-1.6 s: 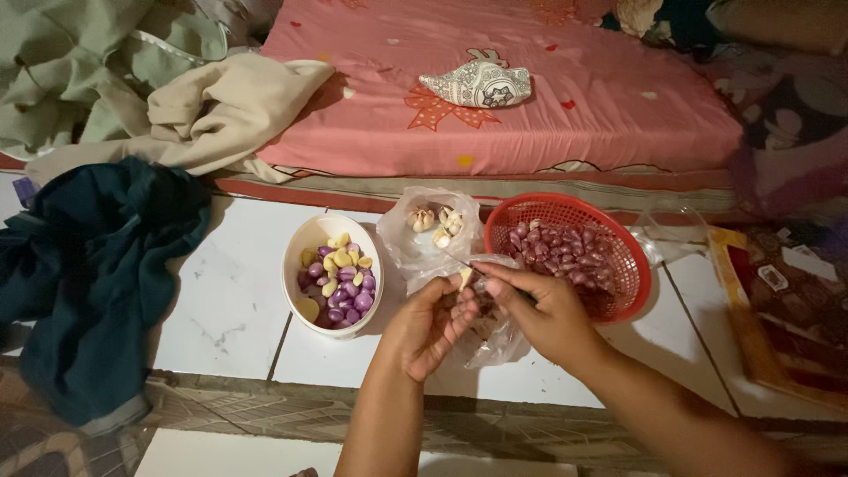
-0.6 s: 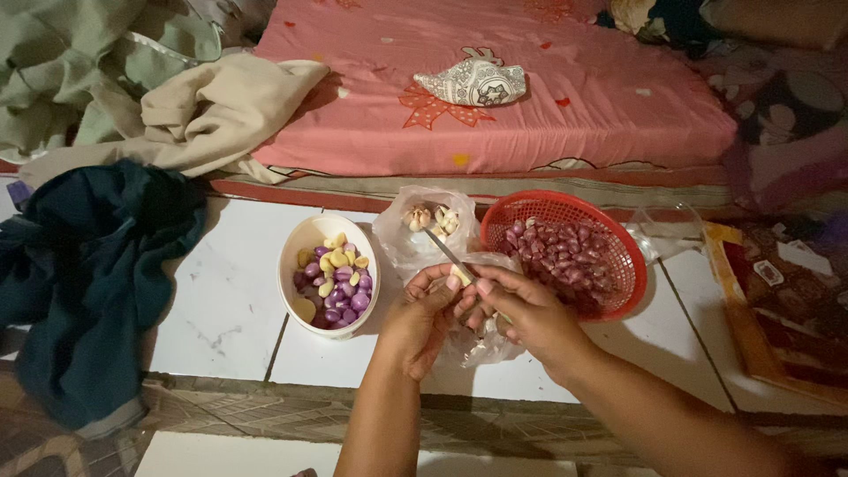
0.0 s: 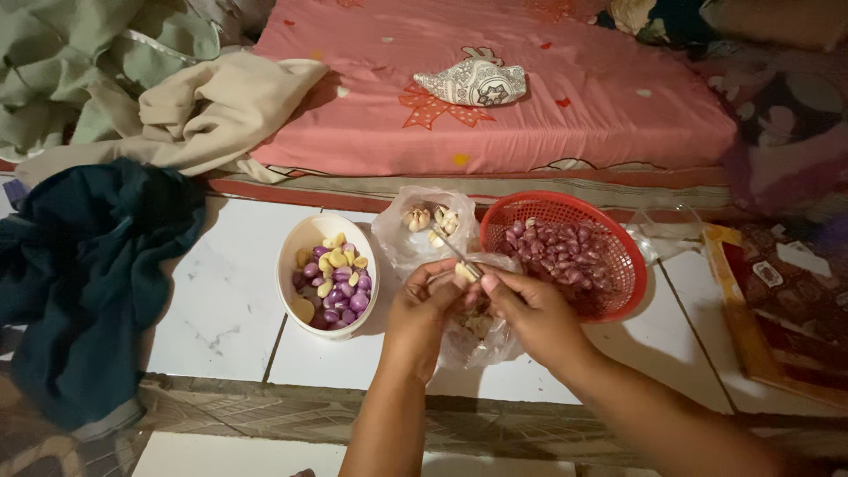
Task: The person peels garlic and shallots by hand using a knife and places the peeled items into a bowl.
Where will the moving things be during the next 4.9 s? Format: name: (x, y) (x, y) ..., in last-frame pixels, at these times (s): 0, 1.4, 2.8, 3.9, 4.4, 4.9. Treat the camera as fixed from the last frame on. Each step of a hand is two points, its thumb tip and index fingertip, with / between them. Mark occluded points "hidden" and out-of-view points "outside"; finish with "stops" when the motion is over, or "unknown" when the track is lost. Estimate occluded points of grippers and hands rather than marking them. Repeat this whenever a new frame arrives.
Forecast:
green-handled knife: (472, 269) (482, 275) (489, 272) (475, 270) (483, 280) (469, 281)
left hand: (459, 279)/(459, 262) (444, 271)/(456, 262) (447, 277)/(453, 267) (461, 284)/(453, 272) (448, 273)/(449, 271) (448, 277)/(464, 275)
right hand: (488, 280)/(470, 273) (485, 286)/(472, 267) (489, 281)/(476, 260) (489, 286)/(478, 269) (482, 297)/(476, 266) (479, 302)/(466, 268)

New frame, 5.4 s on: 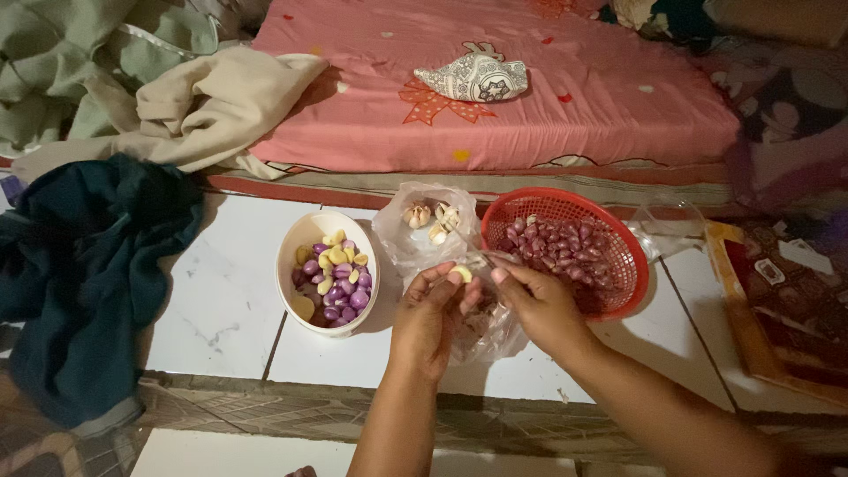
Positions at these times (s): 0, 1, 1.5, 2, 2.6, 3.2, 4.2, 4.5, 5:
green-handled knife: (493, 265) (483, 271) (471, 277) (479, 277) (485, 268) (494, 265) (479, 259) stops
left hand: (452, 277)/(452, 265) (462, 280)/(452, 261) (456, 272)/(434, 237) stops
right hand: (497, 275)/(489, 261) (491, 286)/(477, 262) (481, 298)/(470, 258) (482, 291)/(468, 260) (490, 286)/(476, 253) (494, 279)/(480, 252) (496, 272)/(478, 261) stops

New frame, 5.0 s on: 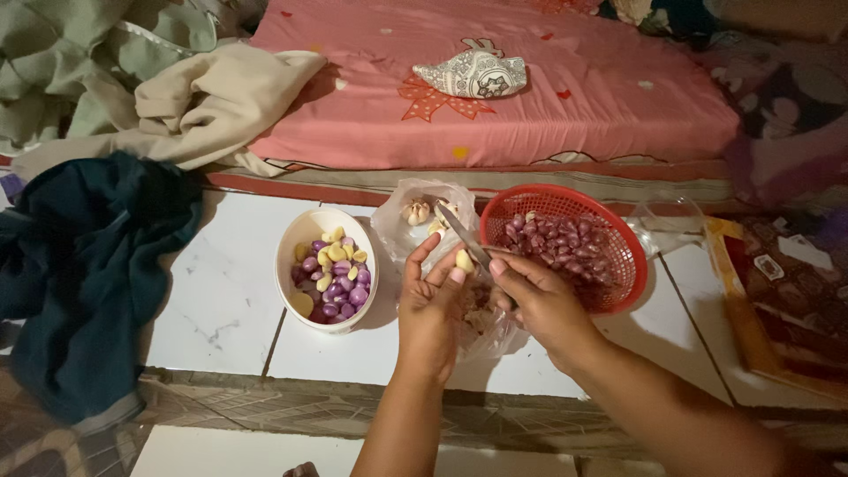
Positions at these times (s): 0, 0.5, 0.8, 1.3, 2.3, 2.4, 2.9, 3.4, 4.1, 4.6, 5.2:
green-handled knife: (480, 254) (477, 259) (477, 258) (473, 263) (495, 258) (498, 261) (477, 279) (483, 265) (490, 267) (498, 252) (496, 262)
pale yellow garlic clove: (465, 261) (467, 263) (463, 263) (464, 263) (459, 269) (451, 266) (343, 267) hidden hidden hidden hidden
clear plastic bag of peels: (480, 315) (480, 315) (480, 315) (480, 315) (480, 315) (480, 315) (480, 315) (480, 315) (486, 298) (467, 298) (456, 291)
left hand: (460, 272)/(439, 237) (464, 275)/(437, 238) (455, 270)/(440, 244) (457, 271)/(440, 247) (444, 268)/(451, 253) (440, 265)/(440, 249) (360, 260)/(343, 239) (417, 238)/(420, 228) (431, 339)/(455, 315) (439, 289)/(410, 296) (454, 408)/(469, 395)
right hand: (496, 267)/(477, 257) (487, 277)/(470, 260) (492, 275)/(480, 257) (484, 278)/(468, 261) (499, 269)/(487, 250) (500, 269)/(487, 251) (475, 291)/(480, 268) (497, 298)/(493, 263) (505, 290)/(499, 264) (519, 281)/(513, 255) (506, 288)/(501, 257)

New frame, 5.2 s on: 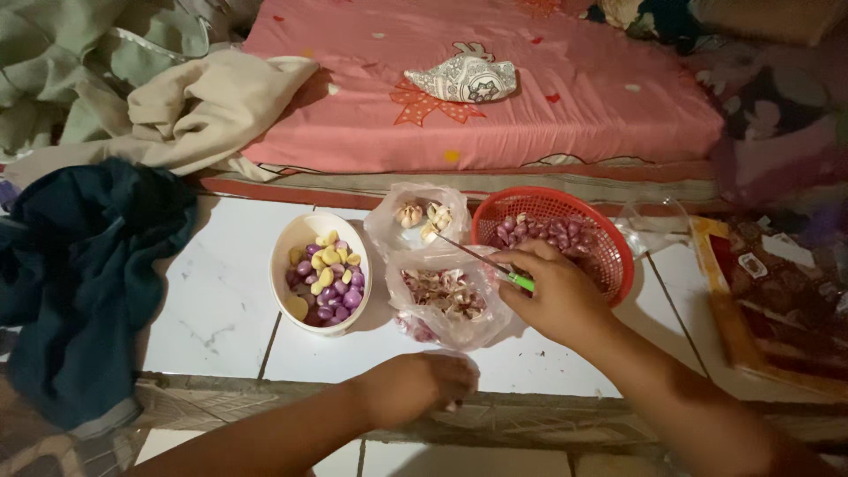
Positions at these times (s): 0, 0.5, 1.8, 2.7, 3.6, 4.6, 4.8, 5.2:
green-handled knife: (490, 264) (488, 270) (504, 263) (489, 211) (482, 205) (477, 200) (459, 202) (465, 215)
garlic bulb: (408, 215) (408, 215) (408, 215) (422, 208) (419, 216) (442, 227) (437, 226) (422, 231)
clear plastic bag of peels: (448, 297) (445, 299) (457, 318) (462, 328) stops
left hand: (450, 410)/(464, 397) (449, 396)/(453, 393) (429, 302)/(435, 296) (439, 255)/(448, 242) (419, 228)/(421, 207) (446, 222)/(451, 226) (435, 223)/(444, 229) (424, 236)/(429, 229)
right hand: (500, 290)/(495, 259) (503, 296)/(493, 266) (502, 302)/(505, 263) (490, 255)/(487, 226) (479, 245)/(481, 227) (462, 237)/(465, 221) (455, 237)/(452, 230) (461, 241)/(464, 245)

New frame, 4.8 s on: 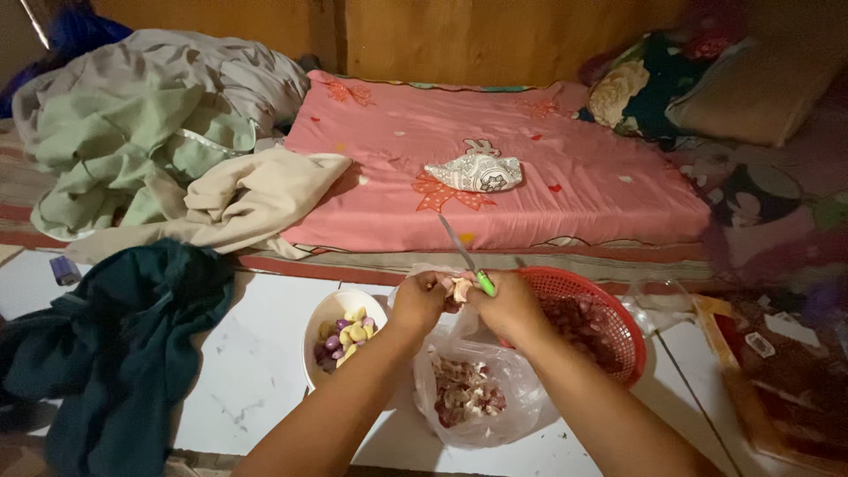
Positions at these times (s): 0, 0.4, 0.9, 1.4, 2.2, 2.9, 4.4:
green-handled knife: (470, 262) (477, 274) (501, 318) (504, 314) (508, 338) (503, 337) (498, 332)
small garlic clove: (461, 289) hidden hidden hidden (483, 326) (482, 330) (460, 332)
garlic bulb: (452, 285) (436, 289) (428, 282) (430, 280) (437, 277) stops
left hand: (449, 281)/(457, 287) (438, 294)/(443, 287) (432, 283)/(434, 280) (453, 303)/(464, 285) (482, 333)/(480, 324) (476, 338)/(474, 335) (456, 337)/(463, 325)
right hand: (468, 294)/(465, 289) (473, 298)/(476, 302) (506, 351)/(502, 333) (527, 321)/(505, 328) (521, 332)/(512, 355) (515, 332)/(493, 348) (512, 342)/(497, 333)

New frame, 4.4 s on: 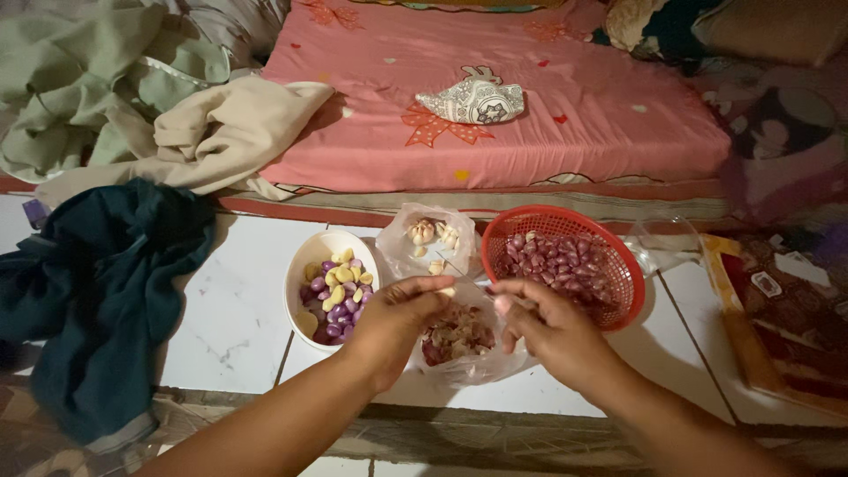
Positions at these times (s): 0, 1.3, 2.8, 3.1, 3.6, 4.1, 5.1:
small garlic clove: (447, 291) (465, 302) (450, 301) (455, 301) (461, 295) stops
left hand: (442, 297)/(451, 284) (456, 304)/(460, 294) (451, 305)/(457, 293) (452, 305)/(457, 292) (453, 298)/(451, 289) (458, 297)/(454, 292) (458, 304)/(457, 286)
right hand: (501, 304)/(486, 293) (508, 293)/(502, 322) (494, 311)/(488, 295) (494, 317)/(489, 301) (484, 318)/(468, 289) (496, 303)/(479, 323) (492, 305)/(479, 286)

